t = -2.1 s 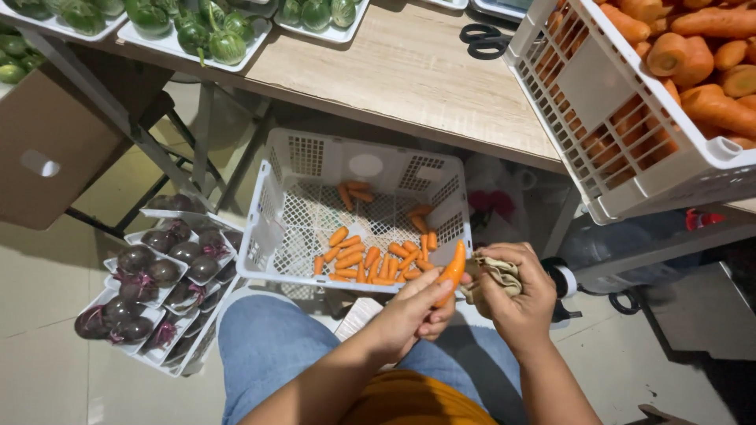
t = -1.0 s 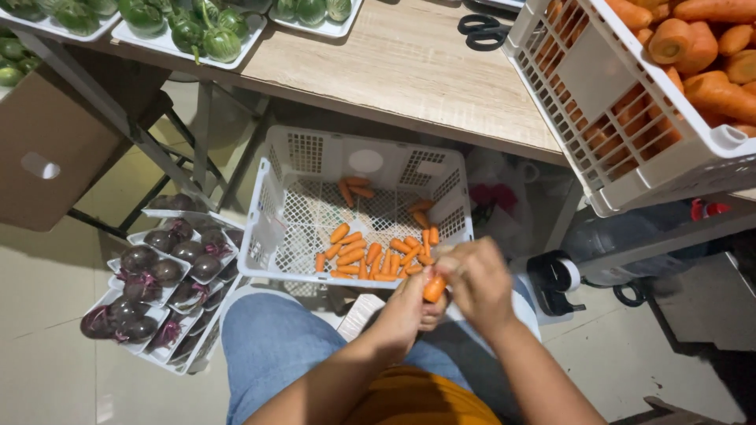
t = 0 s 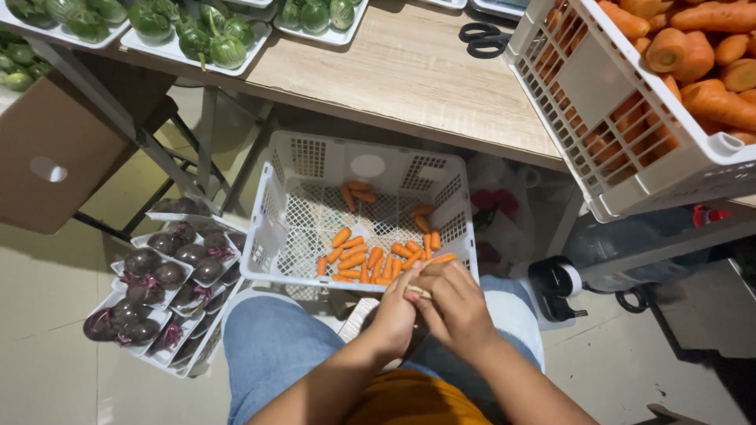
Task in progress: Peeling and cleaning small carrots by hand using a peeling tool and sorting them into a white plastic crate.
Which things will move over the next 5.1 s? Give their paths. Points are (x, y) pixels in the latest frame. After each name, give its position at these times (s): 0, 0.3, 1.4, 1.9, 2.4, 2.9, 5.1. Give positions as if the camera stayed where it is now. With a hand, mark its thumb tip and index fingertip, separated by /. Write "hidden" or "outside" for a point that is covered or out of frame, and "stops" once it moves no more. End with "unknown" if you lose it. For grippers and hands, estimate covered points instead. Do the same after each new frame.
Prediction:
crumpled beige cloth: (418, 292) (484, 254) (457, 291) (461, 282) (469, 293) (431, 294) hidden
small curved pointed carrot: (435, 264) (438, 279) (428, 273) (437, 286) (427, 276) (402, 257) (428, 283)
left hand: (416, 267)/(427, 268) (422, 269)/(454, 259) (417, 256)/(438, 261) (431, 267)/(442, 267) (423, 263)/(437, 260) (391, 250)/(400, 238) (363, 253)/(363, 254)
right hand: (417, 289)/(418, 281) (485, 241)/(483, 241) (445, 274)/(440, 279) (442, 269)/(441, 270) (462, 274)/(456, 279) (415, 296)/(418, 268) unknown

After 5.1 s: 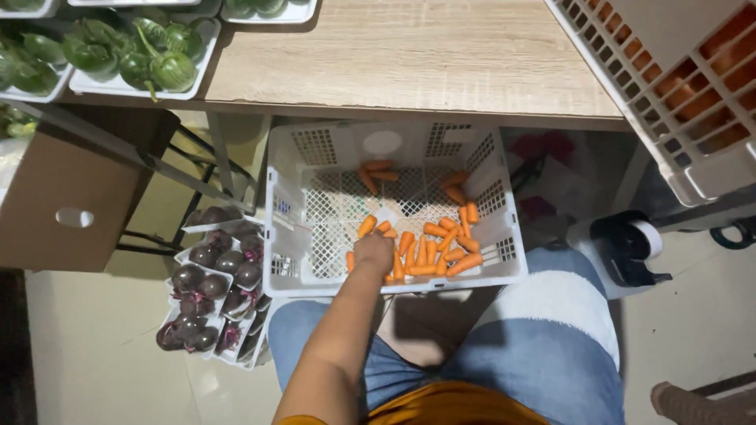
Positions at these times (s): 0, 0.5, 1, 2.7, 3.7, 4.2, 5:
crumpled beige cloth: hidden hidden hidden hidden (454, 310) (427, 360) (472, 277)
small thick blunt carrot: hidden hidden (367, 233) hidden (437, 323) (443, 302) (439, 317)
left hand: (387, 245)/(389, 244) (390, 254)/(392, 251) (375, 236)/(367, 233) unknown

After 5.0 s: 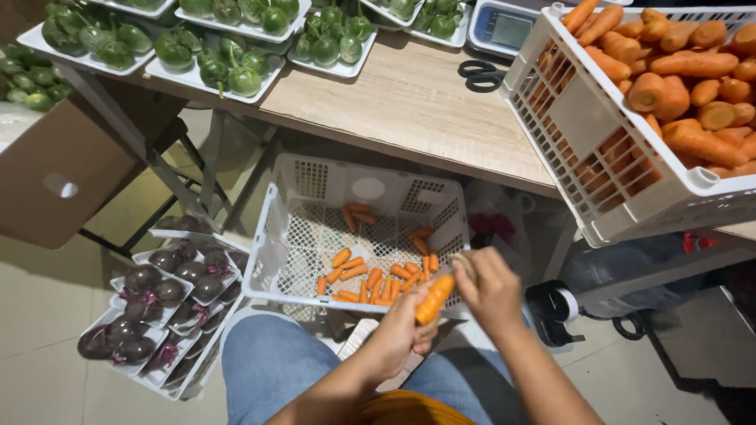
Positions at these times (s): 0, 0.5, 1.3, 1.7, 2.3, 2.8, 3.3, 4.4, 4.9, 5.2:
crumpled beige cloth: (464, 267) (418, 323) (472, 291) (431, 306) (479, 291) (458, 323) (417, 342) (460, 286) (429, 303) (424, 333)
small thick blunt carrot: (433, 299) (433, 294) (434, 307) (428, 278) (420, 304) (417, 304) (409, 296) (417, 306) (410, 308) (404, 294)
left hand: (422, 291)/(449, 278) (419, 294)/(438, 281) (418, 285)/(456, 292) (412, 284)/(434, 269) (414, 289)/(448, 287) (405, 286)/(444, 274) (402, 281)/(425, 266) (411, 282)/(436, 283) (411, 280)/(429, 284) (402, 274)/(428, 268)
right hand: (458, 267)/(461, 266) (413, 318)/(417, 312) (467, 282)/(473, 275) (427, 301)/(431, 295) (472, 276)/(478, 264) (443, 315)/(432, 299) (406, 339)/(408, 331) (448, 275)/(449, 278) (419, 305)/(418, 297) (417, 332)/(415, 320)

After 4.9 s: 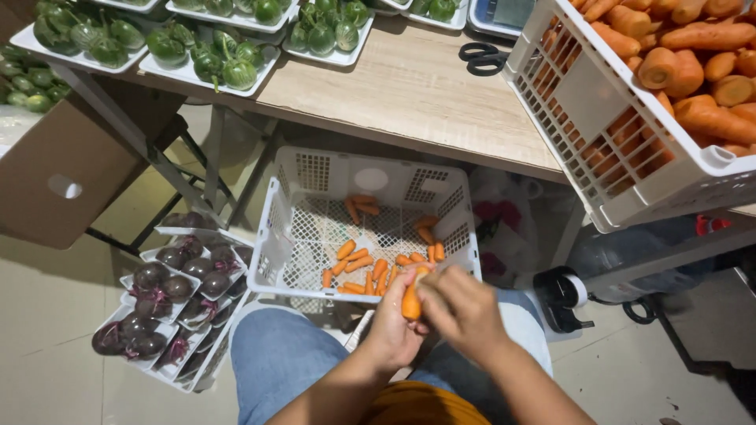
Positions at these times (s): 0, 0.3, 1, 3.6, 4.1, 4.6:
crumpled beige cloth: (432, 292) (428, 322) hidden hidden hidden hidden
left hand: (415, 268)/(432, 272) (404, 262)/(431, 255) (414, 276)/(422, 279) (369, 266)/(364, 262) (381, 261)/(384, 249) (399, 264)/(391, 261)
right hand: (422, 294)/(421, 285) (421, 320)/(418, 309) (425, 287)/(422, 279) unknown

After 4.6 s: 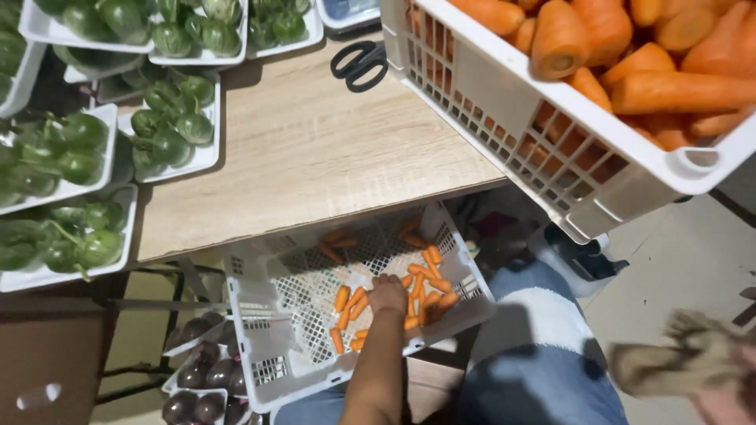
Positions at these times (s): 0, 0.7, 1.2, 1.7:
left hand: (400, 285)/(393, 283) (388, 336)/(400, 343) (386, 335)/(395, 345) (381, 348)/(404, 319)

